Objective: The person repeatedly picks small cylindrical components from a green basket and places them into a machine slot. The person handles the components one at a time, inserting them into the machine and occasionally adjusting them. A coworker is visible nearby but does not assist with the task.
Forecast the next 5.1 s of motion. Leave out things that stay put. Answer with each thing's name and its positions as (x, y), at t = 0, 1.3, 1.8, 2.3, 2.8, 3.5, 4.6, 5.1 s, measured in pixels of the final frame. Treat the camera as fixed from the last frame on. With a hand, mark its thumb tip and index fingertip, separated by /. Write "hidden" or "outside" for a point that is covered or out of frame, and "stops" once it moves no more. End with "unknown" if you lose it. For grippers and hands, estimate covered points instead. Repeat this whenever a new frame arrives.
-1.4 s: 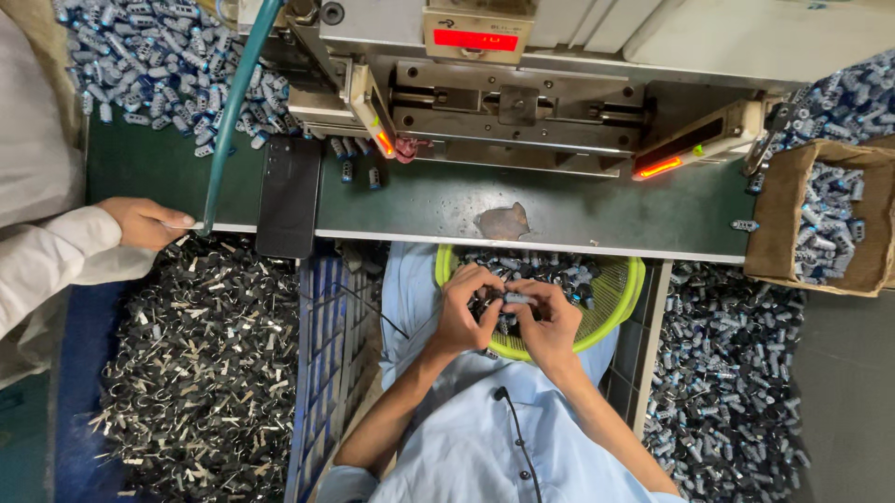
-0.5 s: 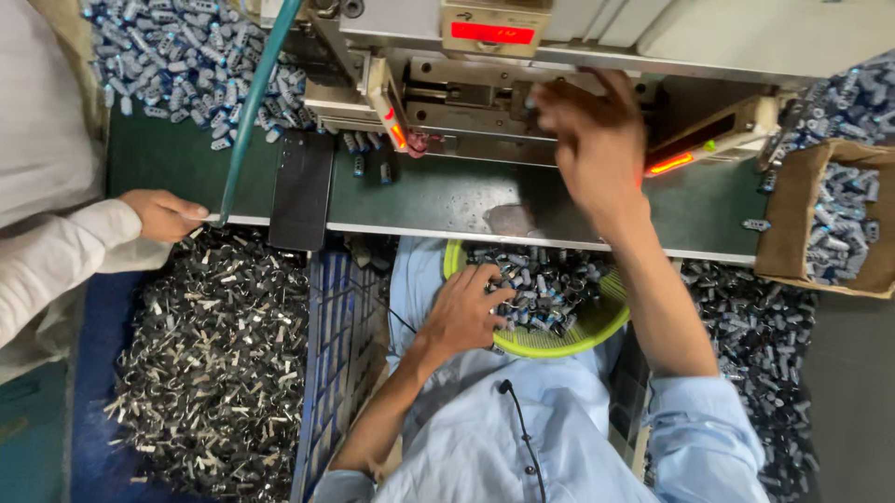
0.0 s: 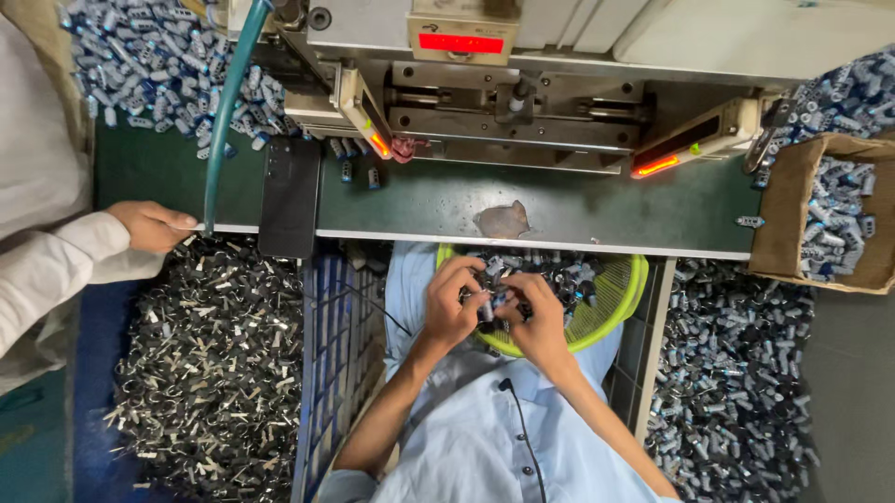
small blue-grey cylindrical component: (499, 299) (540, 243) (524, 98) (520, 104) (520, 104) hidden hidden hidden
small blue-grey cylindrical component: hidden hidden hidden hidden (504, 287) (527, 95) (516, 100) hidden
left hand: (484, 294)/(472, 290) (465, 298)/(465, 288) (469, 276)/(469, 267) (473, 285)/(475, 275) (483, 290)/(483, 284) (473, 290)/(475, 286) (481, 295)/(480, 283) (488, 296)/(487, 291)
right hand: (502, 310)/(503, 282) (548, 234)/(559, 235) (549, 121)/(536, 118) (507, 288)/(499, 282) (511, 280)/(522, 282) (543, 108)/(531, 93) (500, 286)/(500, 272) (503, 284)/(520, 278)

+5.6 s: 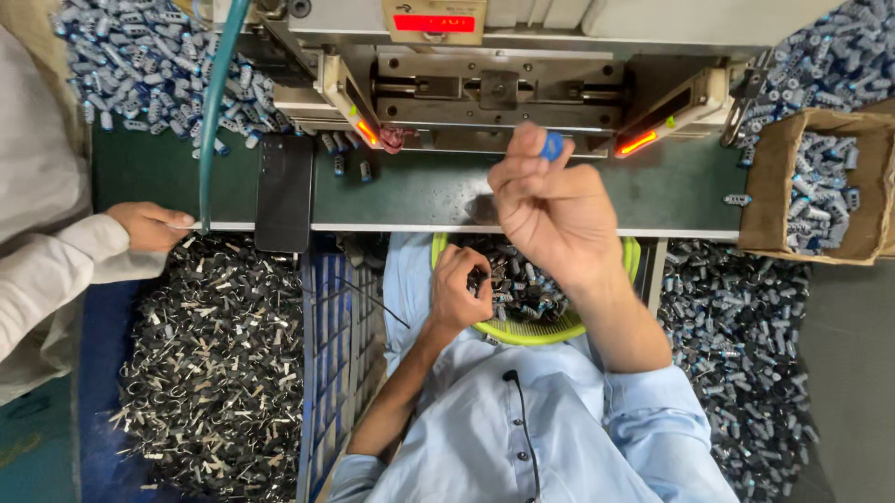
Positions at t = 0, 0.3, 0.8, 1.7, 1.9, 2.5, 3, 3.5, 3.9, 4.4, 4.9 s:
small blue-grey cylindrical component: (551, 145) (589, 112) (519, 88) (502, 89) (502, 89) (502, 89) hidden hidden hidden hidden hidden
small blue-grey cylindrical component: hidden hidden hidden hidden hidden hidden hidden (518, 279) (519, 274) (518, 277) (556, 219)
left hand: (483, 280)/(483, 269) (484, 277)/(484, 265) (485, 272)/(487, 263) (478, 271)/(471, 265) (485, 277)/(479, 272) (493, 267)/(473, 260) (478, 267)/(469, 261) (493, 286)/(501, 268) (497, 285)/(504, 269) (500, 282)/(500, 275) (512, 352)/(515, 331)
right hand: (538, 177)/(546, 136) (571, 150)/(581, 116) (541, 94)/(535, 83) (498, 282)/(494, 267) (497, 298)/(498, 279) (508, 287)/(517, 258) (514, 284)/(520, 262) (515, 291)/(517, 277) (519, 283)/(517, 270) (530, 280)/(536, 277) (547, 236)/(557, 213)

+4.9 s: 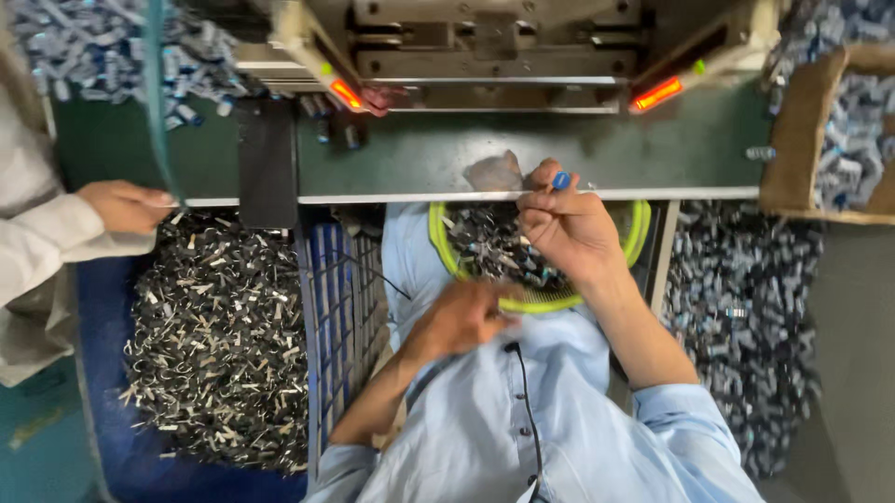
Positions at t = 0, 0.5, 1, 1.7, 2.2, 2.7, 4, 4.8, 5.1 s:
small blue-grey cylindrical component: (561, 182) (549, 92) (487, 27) (477, 40) (477, 40) hidden hidden hidden hidden
small blue-grey cylindrical component: hidden hidden hidden hidden hidden hidden (509, 241) (504, 25) (500, 28)
left hand: (514, 319)/(517, 297) (523, 360)/(518, 349) (511, 319)/(526, 313) (315, 454)/(338, 456) (294, 472)/(321, 451) (487, 300)/(483, 281) (514, 246)/(500, 236) (504, 236)/(498, 224) (487, 231)/(481, 225)
right hand: (550, 197)/(562, 172) (548, 108)/(573, 68) (522, 27)/(511, 24) (498, 269)/(496, 264) (520, 248)/(521, 246) (535, 234)/(536, 224) (526, 243)/(517, 235) (521, 58)/(506, 47) (499, 257)/(505, 226)

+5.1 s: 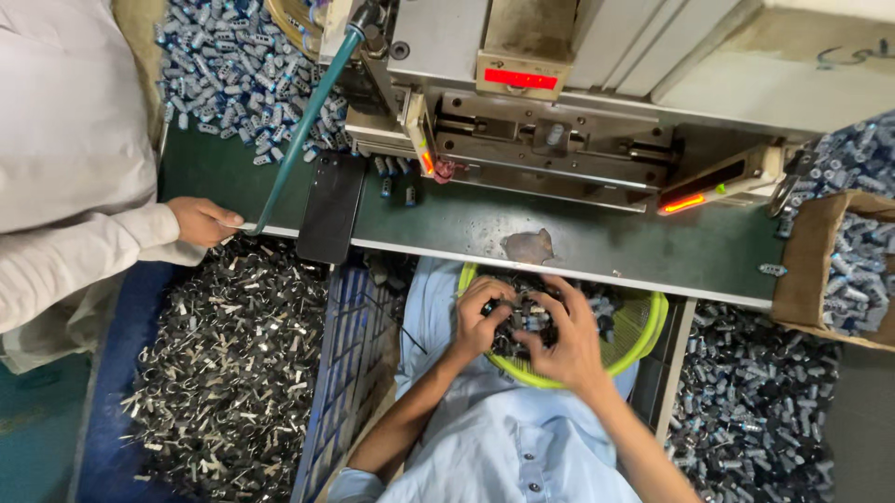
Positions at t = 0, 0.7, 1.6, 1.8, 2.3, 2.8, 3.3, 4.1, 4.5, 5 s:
small blue-grey cylindrical component: hidden (528, 314) (560, 128) (558, 139) (554, 139) hidden hidden hidden hidden hidden
small blue-grey cylindrical component: hidden hidden hidden hidden hidden (529, 331) (529, 322) (555, 145) (554, 144) hidden
left hand: (513, 303)/(509, 297) (514, 323)/(508, 309) (506, 305)/(500, 302) (508, 304)/(502, 301) (509, 306)/(503, 301) (508, 333)/(502, 316) (514, 324)/(512, 323) (517, 315)/(511, 315) (519, 315)/(512, 313) (510, 319)/(511, 315)
right hand: (522, 329)/(533, 301) (529, 318)/(527, 308) (578, 150)/(567, 127) (580, 152)/(563, 135) (571, 216)/(561, 217) (533, 340)/(530, 326) (530, 327)/(539, 324) (581, 148)/(576, 142) (579, 171)/(564, 158) (539, 348)/(542, 332)

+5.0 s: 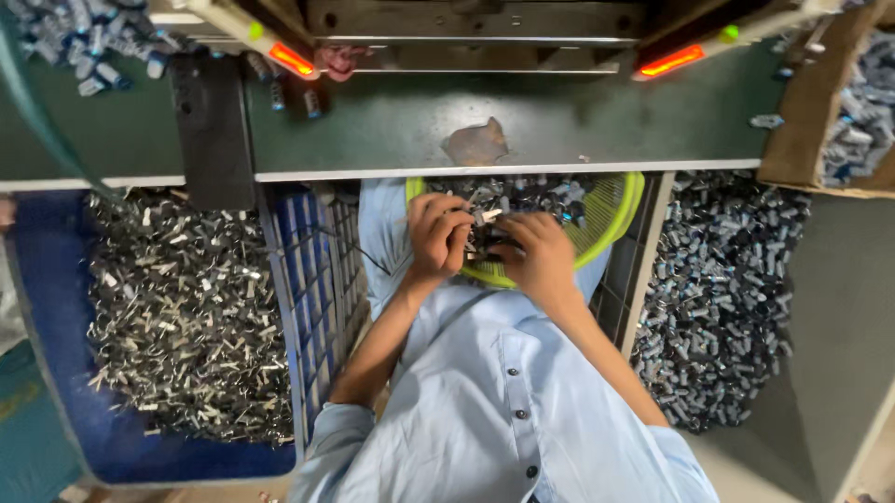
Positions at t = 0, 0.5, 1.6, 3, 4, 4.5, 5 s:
handful of black metal clips: hidden hidden hidden (444, 240) (440, 317) (213, 382) hidden
left hand: (468, 219)/(469, 215) (482, 229)/(480, 216) (477, 222)/(473, 216) (396, 219)/(411, 220) (334, 303)/(341, 323) (235, 358)/(229, 354) (471, 259)/(471, 239)
right hand: (505, 242)/(506, 225) (503, 236)/(492, 217) (553, 94)/(551, 85) (483, 250)/(496, 218) (528, 280)/(525, 244) (475, 226)/(480, 204) (525, 242)/(515, 229)

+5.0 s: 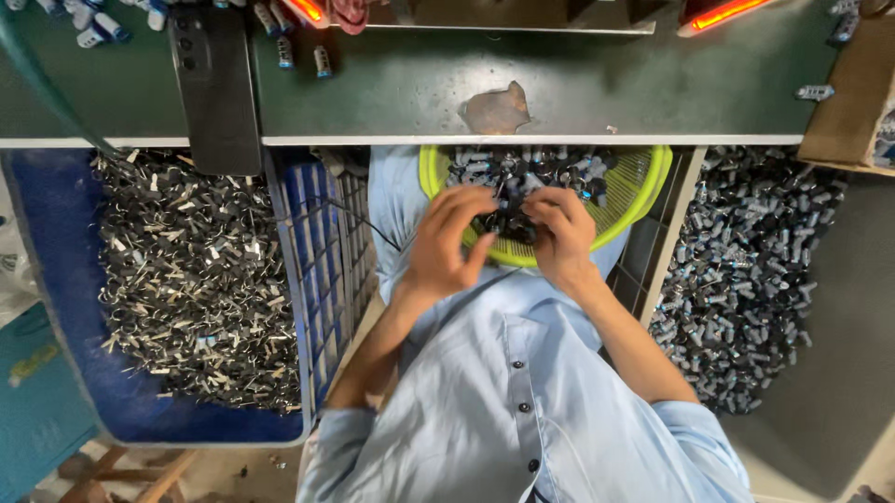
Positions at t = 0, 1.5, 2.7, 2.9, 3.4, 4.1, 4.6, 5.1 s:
small blue-grey cylindrical component: hidden hidden (534, 174) (549, 135) outside outside hidden hidden
small bunch of black clips and components: hidden (471, 225) (458, 206) (403, 220) (418, 218) (467, 226) (471, 221) hidden
small blue-grey cylindrical component: hidden hidden hidden hidden hidden hidden (531, 231) (530, 212)
left hand: (486, 233)/(486, 211) (481, 236)/(488, 215) (481, 207)/(473, 196) (436, 225)/(427, 210) (390, 225)/(420, 206) (434, 237)/(478, 176) (501, 232)/(483, 208) (497, 249)/(507, 231)
right hand: (541, 218)/(533, 203) outside (529, 177)/(554, 162) (550, 120)/(577, 117) outside (491, 226)/(478, 203) (517, 226)/(521, 212) (537, 210)/(552, 197)

